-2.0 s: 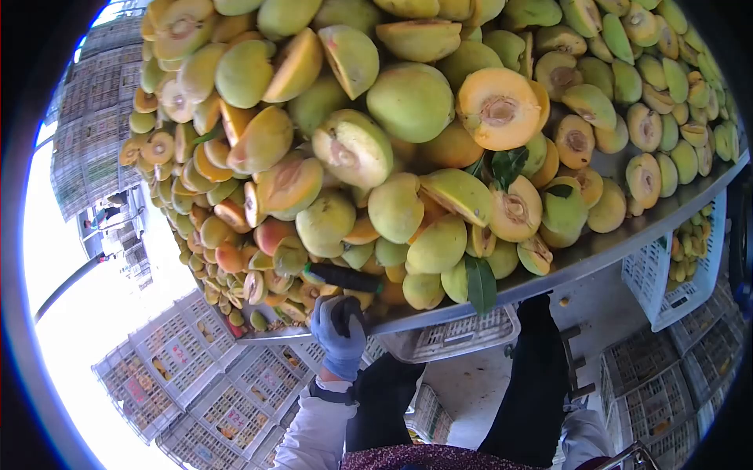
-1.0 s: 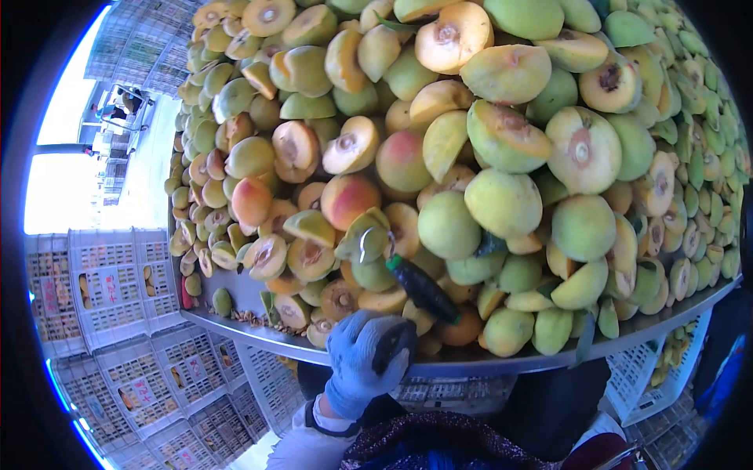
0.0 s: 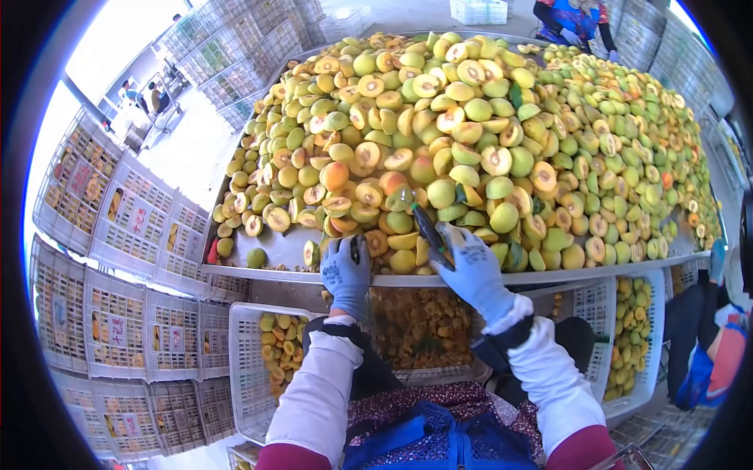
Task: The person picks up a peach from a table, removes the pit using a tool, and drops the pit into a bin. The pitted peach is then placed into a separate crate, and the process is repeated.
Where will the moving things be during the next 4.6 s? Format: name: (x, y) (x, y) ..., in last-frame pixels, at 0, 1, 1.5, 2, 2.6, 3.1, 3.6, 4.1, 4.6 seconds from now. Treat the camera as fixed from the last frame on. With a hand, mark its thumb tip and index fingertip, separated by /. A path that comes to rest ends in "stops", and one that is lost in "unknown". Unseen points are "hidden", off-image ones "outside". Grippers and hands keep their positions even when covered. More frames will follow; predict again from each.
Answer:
green-handled pitting tool: (426, 229) (458, 343) (438, 385) (428, 407) (433, 409) (433, 411) (434, 412) stops
yellow peach half: (374, 243) (436, 356) (400, 394) (409, 410) (418, 412) (420, 409) (422, 415) stops
left hand: (359, 241)/(347, 236) (428, 375)/(427, 329) (380, 381)/(398, 377) (392, 396)/(410, 388) (409, 400)/(416, 394) (410, 395)/(418, 392) (411, 406)/(421, 397) stops
right hand: (438, 259)/(449, 232) (462, 361)/(455, 341) (430, 416)/(431, 397) (428, 433)/(435, 409) (430, 428)/(442, 412) (433, 429)/(437, 409) (432, 433)/(436, 411) (430, 434)/(428, 411) (428, 436)/(426, 420)

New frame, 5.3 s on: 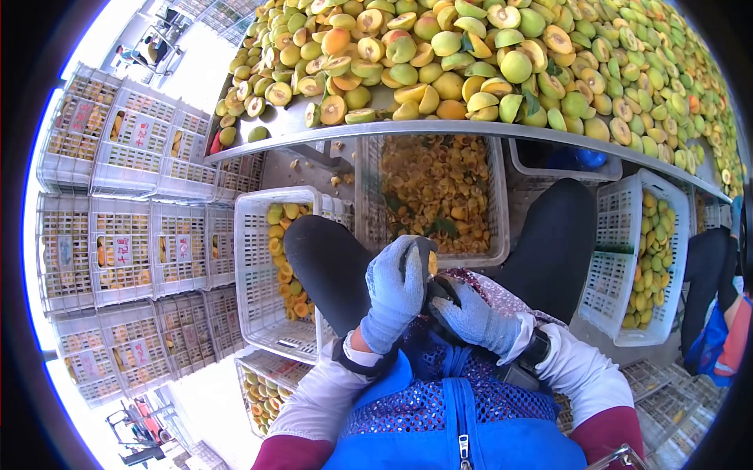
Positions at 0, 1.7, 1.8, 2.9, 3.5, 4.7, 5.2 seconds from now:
green-handled pitting tool: (438, 288) (452, 236) (451, 233) (477, 241) (476, 208) (443, 268) (441, 273)
yellow peach half: (428, 263) (407, 238) (391, 235) hidden hidden hidden hidden
yellow peach half: (333, 110) (333, 110) (333, 110) (333, 110) (337, 93) (427, 251) (427, 252)
left hand: (419, 247)/(427, 244) (394, 221)/(393, 216) (375, 213)/(381, 213) (462, 265)/(457, 257) (355, 92)/(336, 88) (420, 231)/(423, 225) (418, 234)/(418, 226)
right hand: (427, 301)/(420, 287) (457, 220)/(448, 250) (457, 217)/(448, 244) (481, 214)/(464, 223) (479, 197)/(463, 201) (441, 289)/(448, 269) (430, 292)/(442, 274)

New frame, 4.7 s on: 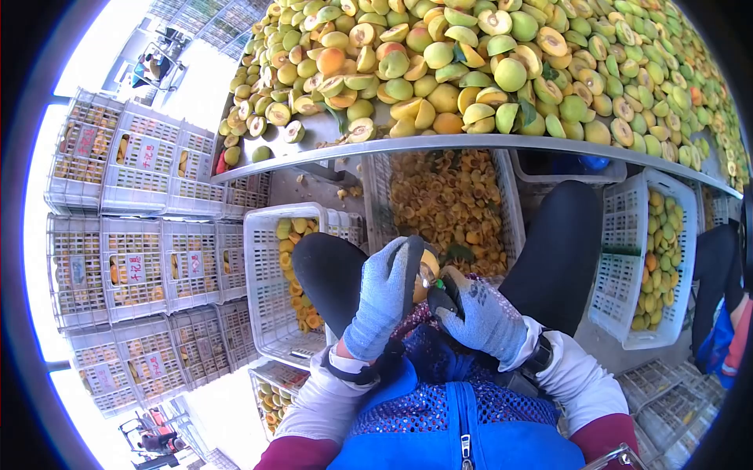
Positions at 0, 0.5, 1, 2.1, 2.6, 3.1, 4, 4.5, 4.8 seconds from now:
green-handled pitting tool: (440, 287) (437, 292) (434, 294) (448, 249) (448, 232) (440, 278) (444, 295) stops
yellow-green peach half: (360, 129) (360, 129) (360, 129) (366, 120) (427, 207) (423, 258) (433, 275) (439, 280) (442, 270)
left hand: (416, 252)/(420, 245) (412, 256)/(414, 248) (414, 253)/(421, 246) (375, 128)/(354, 123) (420, 199)/(424, 185) (411, 244)/(418, 237) (409, 252)/(428, 250) (421, 263)/(428, 255) (427, 250)/(439, 246)
right hand: (439, 307)/(445, 287) (427, 311)/(439, 292) (427, 311)/(425, 291) (455, 233)/(441, 267) (441, 250)/(450, 240) (433, 295)/(451, 278) (437, 316)/(439, 280) (440, 321)/(439, 295) (456, 294)/(440, 320)

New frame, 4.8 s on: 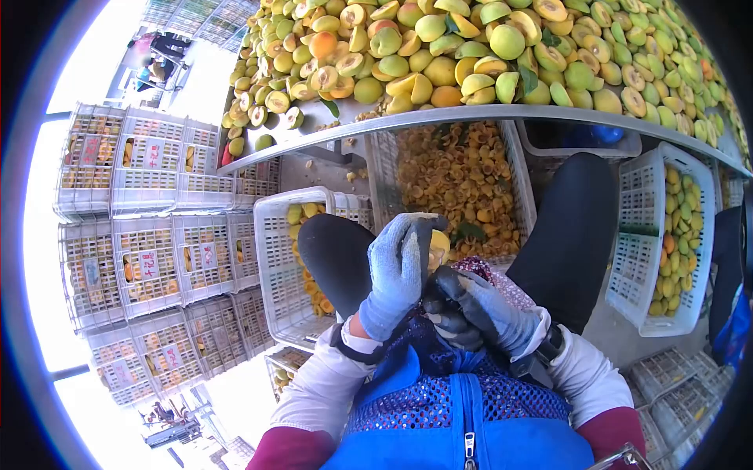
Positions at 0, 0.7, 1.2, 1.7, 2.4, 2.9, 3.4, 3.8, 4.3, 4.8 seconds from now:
green-handled pitting tool: (440, 277) (462, 246) (466, 221) (469, 196) (442, 259) (444, 270) (458, 245) (456, 226) (461, 225) (482, 169)
yellow-green peach half: (435, 249) (294, 204) hidden hidden hidden hidden hidden hidden hidden hidden
orange-yellow peach half: (399, 106) (399, 106) (398, 98) (441, 197) (424, 242) (432, 246) (337, 216) hidden hidden hidden
large yellow peach half: (400, 86) (400, 86) (400, 86) (400, 86) (400, 86) (400, 86) (400, 86) (400, 86) (409, 79) (452, 168)
left hand: (419, 228)/(434, 223) (276, 206)/(283, 200) (404, 106)/(386, 104) (440, 202)/(432, 169) (407, 225)/(419, 219) (415, 233)/(424, 228) (320, 199)/(331, 197) (405, 95)/(378, 76) (408, 97)/(404, 64) (446, 198)/(455, 152)
right hand: (451, 275)/(436, 303) (468, 233)/(460, 259) (474, 205)/(453, 233) (453, 213)/(451, 196) (436, 276)/(455, 257) (435, 283)/(433, 272) (467, 231)/(450, 257) (457, 210)/(444, 233) (464, 213)/(452, 226) (471, 173)/(459, 173)

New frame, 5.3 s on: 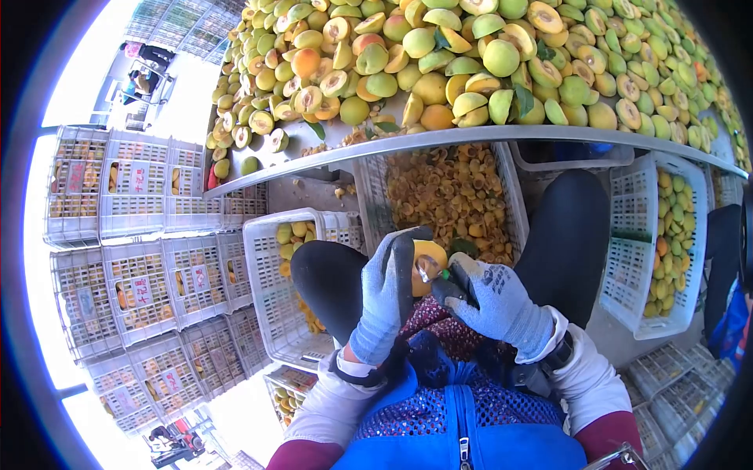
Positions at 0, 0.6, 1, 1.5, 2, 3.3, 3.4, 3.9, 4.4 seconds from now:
green-handled pitting tool: (446, 276) (444, 303) (445, 304) (444, 308) (452, 288) (430, 315) (429, 318) (456, 287) (454, 264)
large yellow peach half: (425, 266) (428, 294) (431, 291) (431, 295) (428, 274) (418, 289) (423, 289) (353, 285) hidden
left hand: (399, 240)/(425, 238) (415, 276)/(416, 267) (416, 278)/(419, 264) (419, 281)/(420, 272) (415, 266)/(415, 242) (401, 284)/(408, 266) (407, 284)/(414, 262) (320, 276)/(340, 257) (340, 141)/(326, 144)
right hand: (441, 294)/(460, 279) (438, 324)/(452, 301) (438, 322)/(446, 303) (438, 327)/(447, 301) (430, 304)/(438, 284) (422, 331)/(414, 327) (428, 325)/(416, 337) (463, 266)/(453, 305) (454, 244)/(438, 277)

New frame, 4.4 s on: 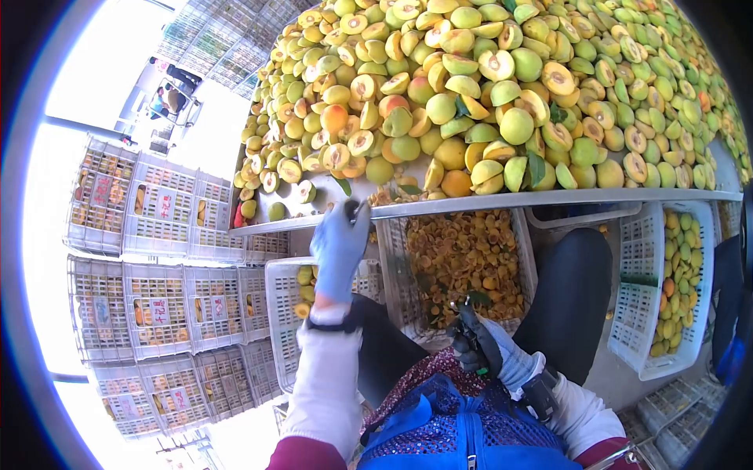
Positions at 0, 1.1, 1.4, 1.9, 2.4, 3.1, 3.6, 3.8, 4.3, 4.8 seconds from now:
green-handled pitting tool: (466, 322) (450, 325) (447, 343) (449, 357) (448, 361) (453, 368) (481, 345) (477, 336) (470, 314) (448, 308)
round yellow-green peach half: (379, 169) (431, 311) (429, 328) (438, 340) (442, 343) (449, 345) (447, 340) (360, 333) hidden hidden
green-skinned peach half: (353, 167) (353, 167) (353, 167) (353, 167) (353, 167) (353, 167) (353, 167) (353, 167) (344, 188) (429, 289)
left hand: (368, 206)/(354, 206) (407, 299)/(429, 290) (413, 323)/(426, 307) (429, 323)/(435, 319) (434, 330)/(439, 325) (443, 337)/(448, 328) (435, 321)/(449, 321) (343, 325)/(351, 313) (355, 192)/(335, 188) (423, 294)/(436, 269)
right hand: (467, 305)/(451, 333) (444, 344)/(456, 323) (436, 367)/(443, 345) (444, 374)/(450, 354) (447, 376)/(447, 369) (449, 381)/(448, 384) (493, 328)/(487, 361) (485, 319)/(468, 341) (472, 305)/(456, 317) (446, 321)/(445, 310)

